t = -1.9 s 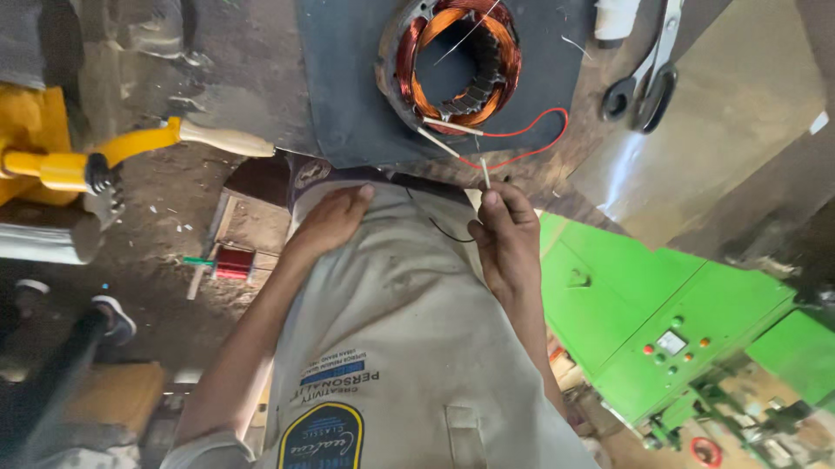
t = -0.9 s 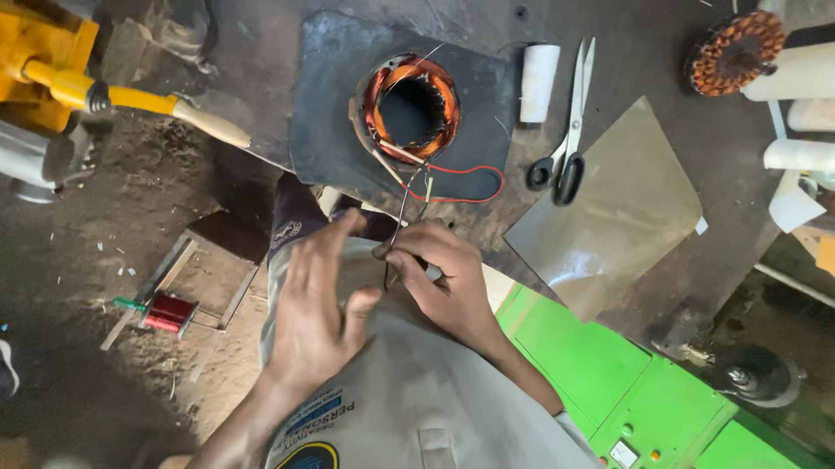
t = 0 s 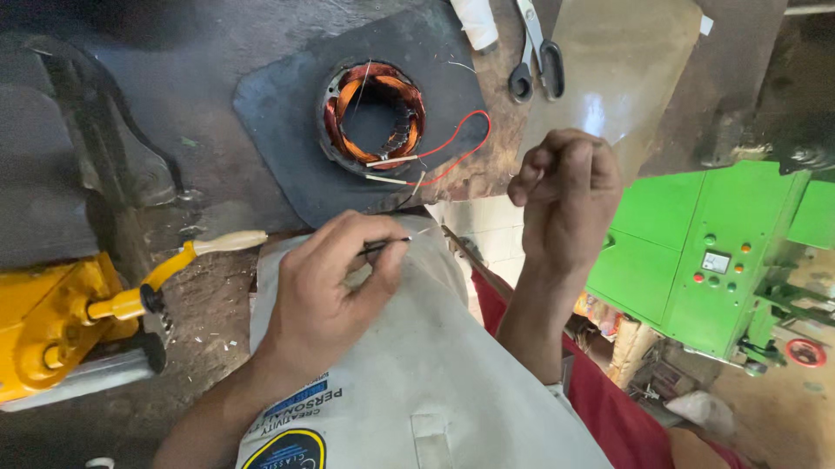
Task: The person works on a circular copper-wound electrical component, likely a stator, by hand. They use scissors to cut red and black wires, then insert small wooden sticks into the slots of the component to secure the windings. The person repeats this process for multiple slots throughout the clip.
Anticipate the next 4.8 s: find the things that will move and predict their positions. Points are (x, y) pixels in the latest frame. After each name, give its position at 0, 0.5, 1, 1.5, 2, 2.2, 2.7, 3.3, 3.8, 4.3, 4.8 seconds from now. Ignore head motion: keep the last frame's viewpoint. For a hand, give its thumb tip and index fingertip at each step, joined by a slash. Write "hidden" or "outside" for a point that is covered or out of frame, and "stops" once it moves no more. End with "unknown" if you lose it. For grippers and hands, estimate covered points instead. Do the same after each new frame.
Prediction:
black-handled scissors: (535, 39) (538, 50) (555, 61) (511, 189) (511, 151) (515, 143) (513, 135) (505, 145) (543, 66) (484, 22) (484, 22)
black lead wire: (381, 244) (410, 216) (472, 147) (484, 114) (490, 106) (492, 95) (472, 110) (471, 114) (437, 112) (396, 161) (296, 180)
left hand: (406, 250)/(404, 230) (438, 217)/(434, 199) (485, 152)/(473, 132) (497, 124)/(483, 105) (485, 114)/(477, 94) (484, 113)/(477, 92) (480, 121)/(476, 93) (473, 124)/(458, 110) (446, 121)/(437, 101) (403, 172)/(389, 142) (349, 197)/(349, 188)
right hand: (583, 145)/(553, 142) (524, 75)/(555, 41) (544, 79)/(545, 66) (483, 234)/(504, 178) (486, 192)/(520, 138) (504, 178)/(538, 120) (513, 176)/(540, 107) (507, 170)/(527, 117) (505, 131)/(564, 63) (517, 76)/(536, 45) (396, 121)/(376, 98)

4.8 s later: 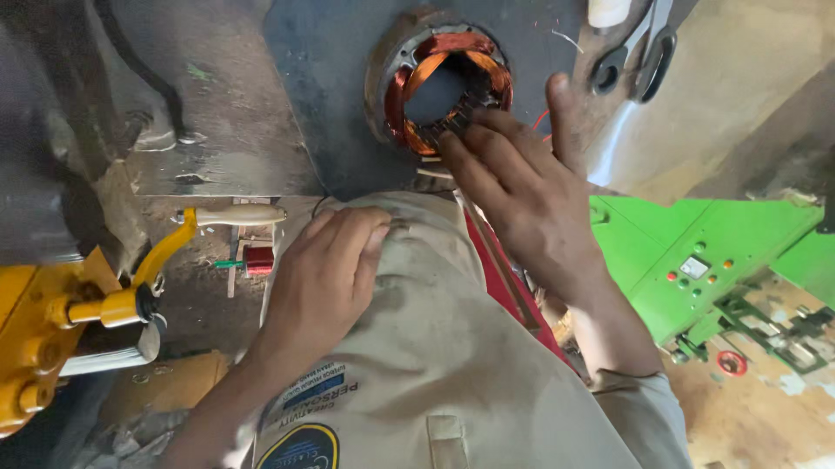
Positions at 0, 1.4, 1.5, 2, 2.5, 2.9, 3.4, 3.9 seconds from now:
black lead wire: (321, 205) (409, 164) (410, 167) (413, 184) (406, 193) (400, 179) (398, 176) (391, 171)
left hand: (381, 239)/(384, 226) (400, 211)/(423, 146) (397, 213)/(422, 149) (420, 185)/(419, 159) (417, 187)/(417, 159) (413, 185)/(412, 163) (410, 188)/(408, 164) (402, 183)/(396, 158)
right hand: (463, 164)/(448, 133) (426, 207)/(431, 193) (427, 205)/(432, 193) (446, 204)/(444, 197) (436, 203)/(447, 188) (427, 217)/(429, 198) (424, 215)/(423, 197) (415, 215)/(420, 196)

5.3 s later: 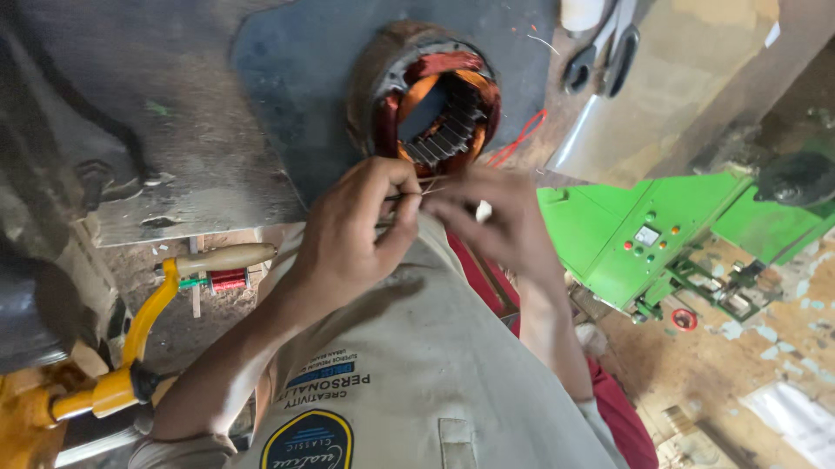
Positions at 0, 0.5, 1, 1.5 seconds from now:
right hand: (431, 201)/(429, 183) (421, 228)/(417, 207) (425, 221)/(422, 202) (433, 183)/(432, 171)

